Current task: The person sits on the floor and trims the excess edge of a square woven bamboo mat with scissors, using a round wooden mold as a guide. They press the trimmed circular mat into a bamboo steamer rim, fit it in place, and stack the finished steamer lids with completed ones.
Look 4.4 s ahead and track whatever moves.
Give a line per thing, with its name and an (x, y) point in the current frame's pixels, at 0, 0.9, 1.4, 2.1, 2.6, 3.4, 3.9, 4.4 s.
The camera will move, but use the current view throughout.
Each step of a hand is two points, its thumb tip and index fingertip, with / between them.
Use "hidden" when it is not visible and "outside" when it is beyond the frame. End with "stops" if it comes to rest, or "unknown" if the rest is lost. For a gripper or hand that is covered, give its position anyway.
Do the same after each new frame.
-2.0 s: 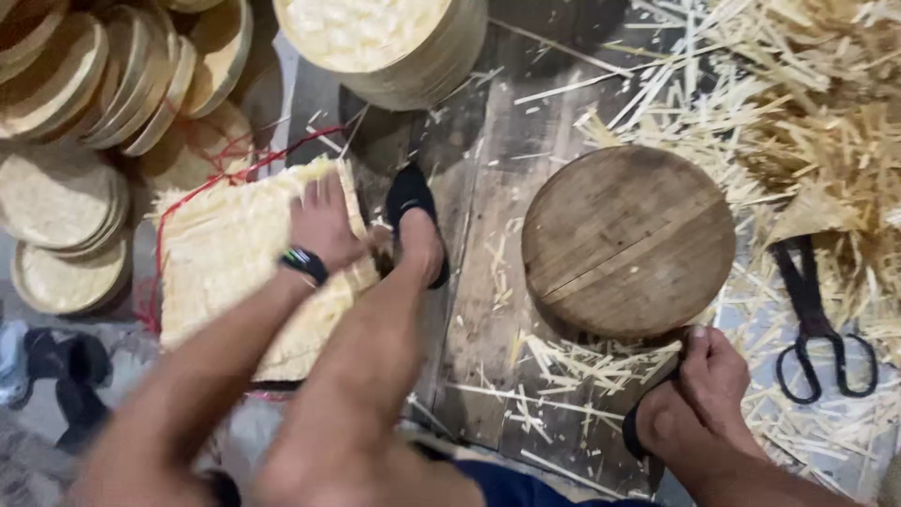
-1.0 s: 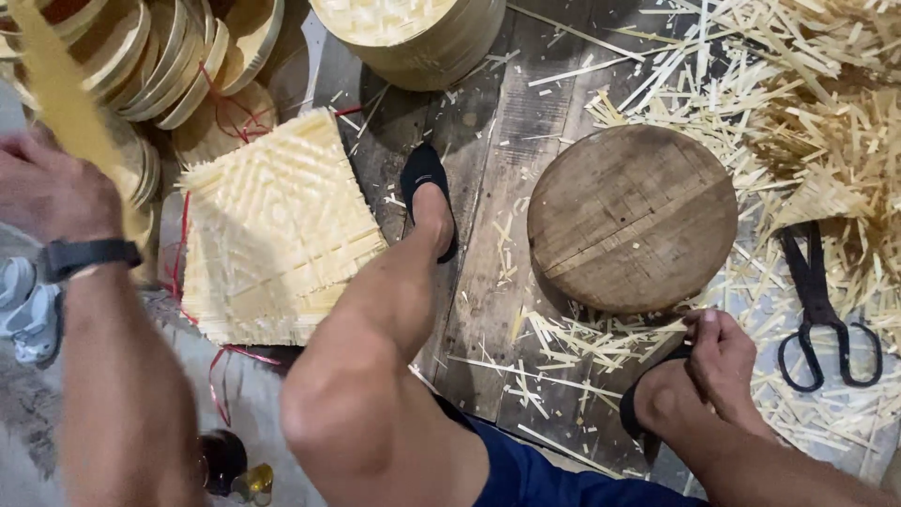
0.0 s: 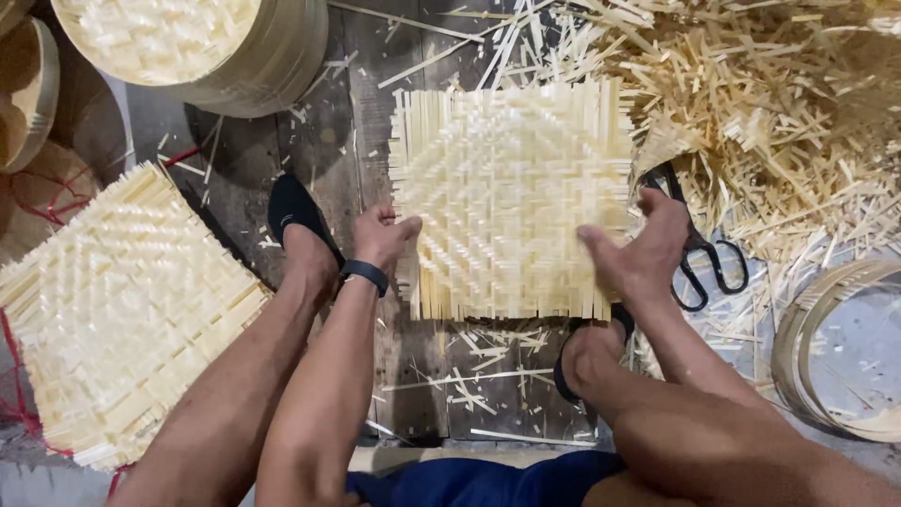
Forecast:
woven bamboo mat: (512, 200) (516, 197) (475, 184) (511, 200) stops
bamboo rim hoop: hidden hidden outside (753, 234) (570, 97) (490, 133) (512, 185) (512, 189)
left hand: (416, 219)/(402, 218) (419, 211)/(412, 199) (413, 207)/(385, 186) (501, 117)/(534, 127) (387, 139)/(411, 158) (346, 176)/(356, 183) (395, 194)/(391, 193) (413, 211)/(411, 201)
right hand: (581, 228)/(630, 201) (520, 257)/(522, 212) (826, 349)/(845, 352) (836, 332)/(811, 310) (675, 261)/(666, 204) (625, 162)/(629, 114) (608, 184)/(612, 166) (604, 186)/(609, 174)

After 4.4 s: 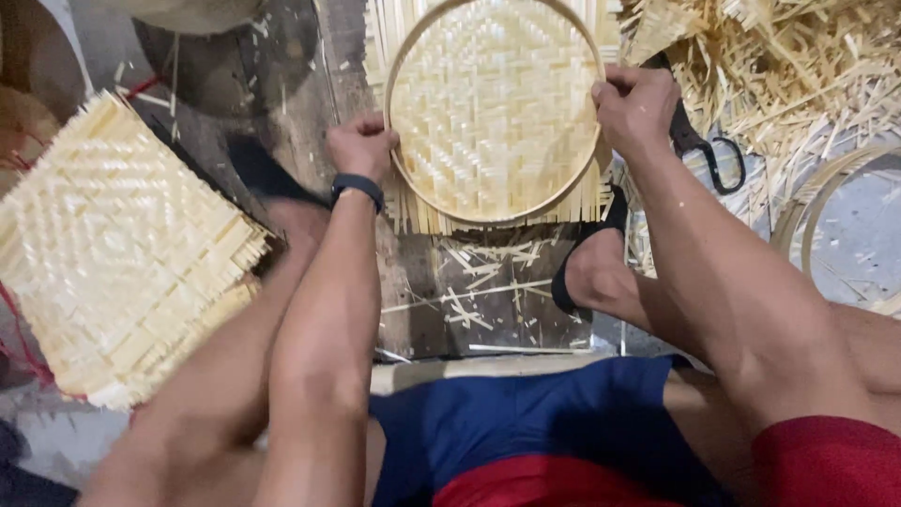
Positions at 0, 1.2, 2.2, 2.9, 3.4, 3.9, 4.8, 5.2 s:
woven bamboo mat: (493, 110) (511, 104) (519, 115) (492, 110) (509, 102) (514, 152) (509, 147) (500, 145)
bamboo rim hoop: (494, 106) (519, 126) (517, 121) (492, 112) (508, 109) (514, 153) (508, 150) (500, 147)
round wooden mold: hidden hidden hidden hidden hidden (516, 152) (506, 151) (498, 148)
large black scissors: (690, 138) (690, 138) (690, 138) (690, 138) (690, 138) (681, 141) (620, 106) (695, 144)
left hand: (391, 135)/(387, 124) (504, 12)/outside outside (340, 89)/(339, 114) (336, 109)/(371, 121) (436, 113)/(394, 104) (560, 170)/(544, 114) (552, 174)/(528, 115)
right hand: (597, 84)/(601, 70) (469, 235)/(469, 167) (653, 2)/outside (737, 110)/(736, 111) (693, 80)/(640, 97) (665, 149)/(682, 138) (623, 148)/(664, 122) (659, 165)/(669, 172)

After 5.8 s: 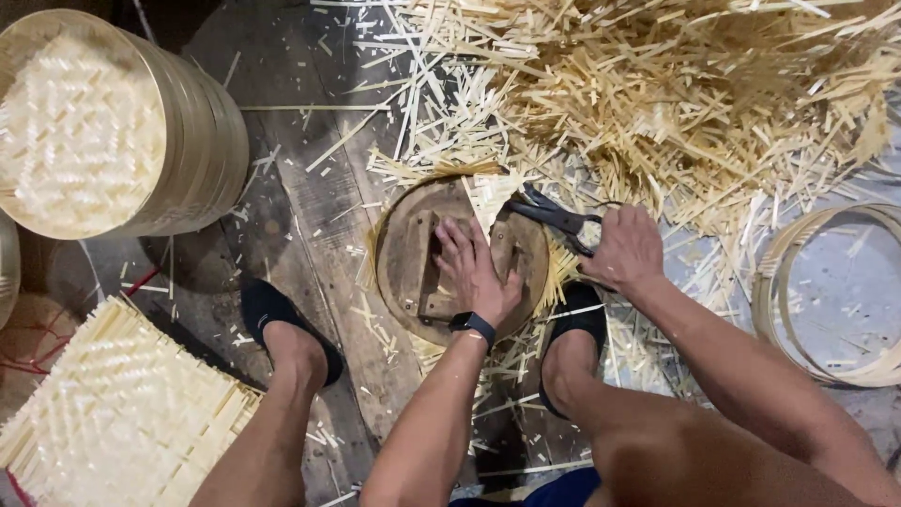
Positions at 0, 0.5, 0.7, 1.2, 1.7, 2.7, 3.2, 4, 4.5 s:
large black scissors: (566, 221) (548, 200) (578, 199) (574, 198) (565, 196) (573, 205) (566, 201) (523, 197) (515, 202)
left hand: (515, 274)/(469, 216) (515, 284)/(475, 220) (503, 310)/(489, 232) (513, 319)/(475, 240) (508, 303)/(473, 256) (496, 309)/(461, 251) (518, 292)/(466, 224) (502, 329)/(498, 247) (523, 273)/(465, 248)
right hand: (576, 254)/(613, 224) (563, 216)/(591, 193) (603, 209)/(620, 197) (602, 215)/(624, 205) (590, 201)/(615, 199) (602, 214)/(620, 207) (590, 213)/(612, 197) (542, 210)/(573, 199) (544, 220)/(564, 187)

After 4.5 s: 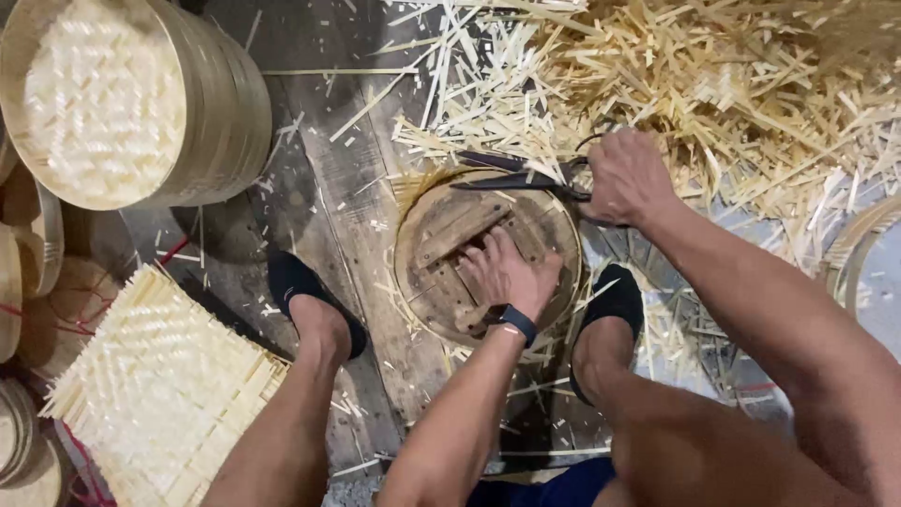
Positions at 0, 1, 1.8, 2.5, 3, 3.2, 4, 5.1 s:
woven bamboo mat: (487, 255) (490, 259) (495, 263) (488, 266) (492, 272) (497, 272) (497, 277) (487, 266)
bamboo rim hoop: (487, 255) (490, 259) (495, 263) (488, 266) (492, 272) (497, 272) (497, 277) (487, 266)
round wooden mold: (487, 256) (490, 259) (496, 263) (489, 266) (492, 272) (497, 273) (495, 287) (489, 269)
large black scissors: (549, 177) (554, 174) (609, 189) (561, 179) (579, 185) (556, 185) (657, 151) (657, 151)
left hand: (555, 257)/(493, 227) (527, 322)/(519, 259) (513, 338)/(527, 274) (494, 322)/(516, 301) (475, 334)/(505, 317) (481, 333)/(509, 318) (538, 191)/(518, 192) (402, 270)/(393, 270)
right hand: (580, 198)/(605, 162) (571, 188)/(606, 157) (638, 203)/(662, 193) (581, 199)/(634, 175) (601, 190)/(630, 176) (602, 196)/(609, 174) (576, 254)/(585, 247) (575, 265)/(583, 259)

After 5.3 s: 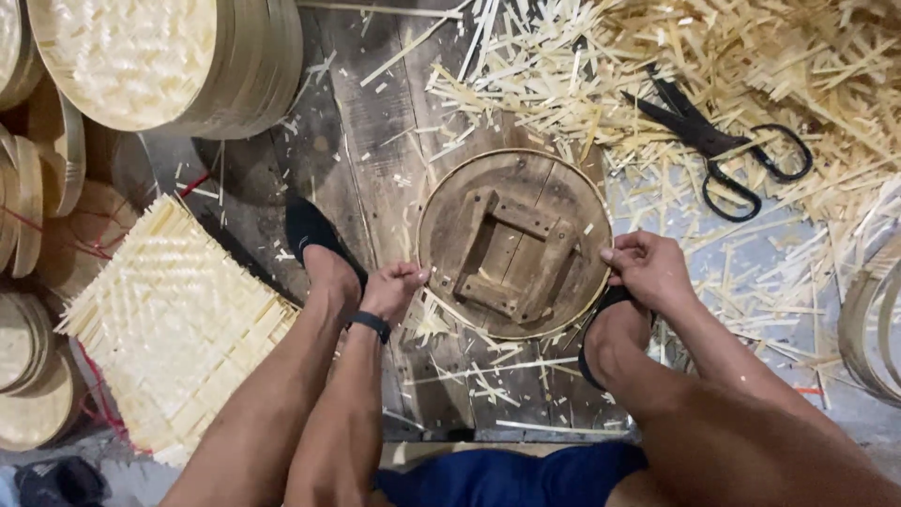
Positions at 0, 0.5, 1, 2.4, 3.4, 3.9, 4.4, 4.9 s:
woven bamboo mat: (514, 244) (522, 194) (525, 191) (500, 170) (103, 26) (156, 66) stops
bamboo rim hoop: (514, 244) (522, 194) (525, 191) (500, 170) (102, 26) (157, 68) stops
round wooden mold: (514, 246) (521, 195) (525, 194) hidden (504, 191) stops
woven bamboo mat: (172, 324) (172, 324) (172, 324) (172, 324) (172, 324) (172, 324) (126, 297) (191, 304)
left hand: (425, 277)/(422, 272) (482, 282)/(471, 281) (432, 211)/(434, 228) (510, 151)/(515, 151) (192, 123)/(181, 80) (277, 218)/(187, 241) (145, 268)/(148, 282) (37, 357)/(57, 354)
right hand: (605, 249)/(611, 248) (614, 225)/(618, 222) (573, 193)/(584, 171) (635, 237)/(612, 240) (651, 231)/(629, 246) (652, 222)/(634, 248) (641, 226)/(627, 251) (648, 218)/(626, 229)

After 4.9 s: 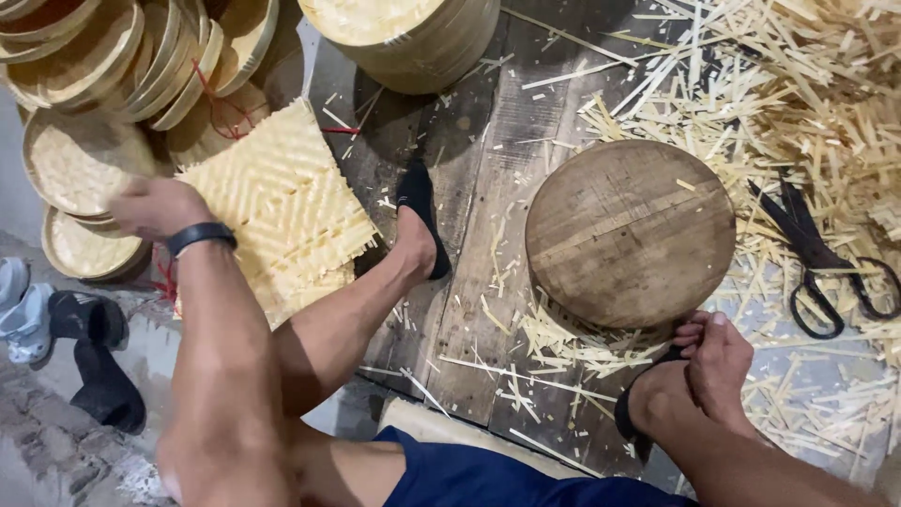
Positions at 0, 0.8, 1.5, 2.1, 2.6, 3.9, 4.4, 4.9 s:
woven bamboo mat: (275, 204) (642, 241) (714, 272) (630, 233) (618, 223) (635, 234) stops
bamboo rim hoop: hidden hidden hidden hidden outside (652, 215) (640, 202) (631, 223)
left hand: (129, 183)/(143, 189) (542, 220)/(505, 193) (642, 332)/(650, 334) (542, 233)/(526, 229) (533, 223)/(514, 203) (496, 134)/(500, 161) (499, 166)/(508, 179) (527, 201)/(523, 191)
right hand: (717, 314)/(689, 317) (717, 291)/(724, 291) (620, 287)/(638, 249) (690, 299)/(721, 267) outside (877, 195)/(860, 145) (813, 233)/(808, 186) (744, 237)/(756, 208)

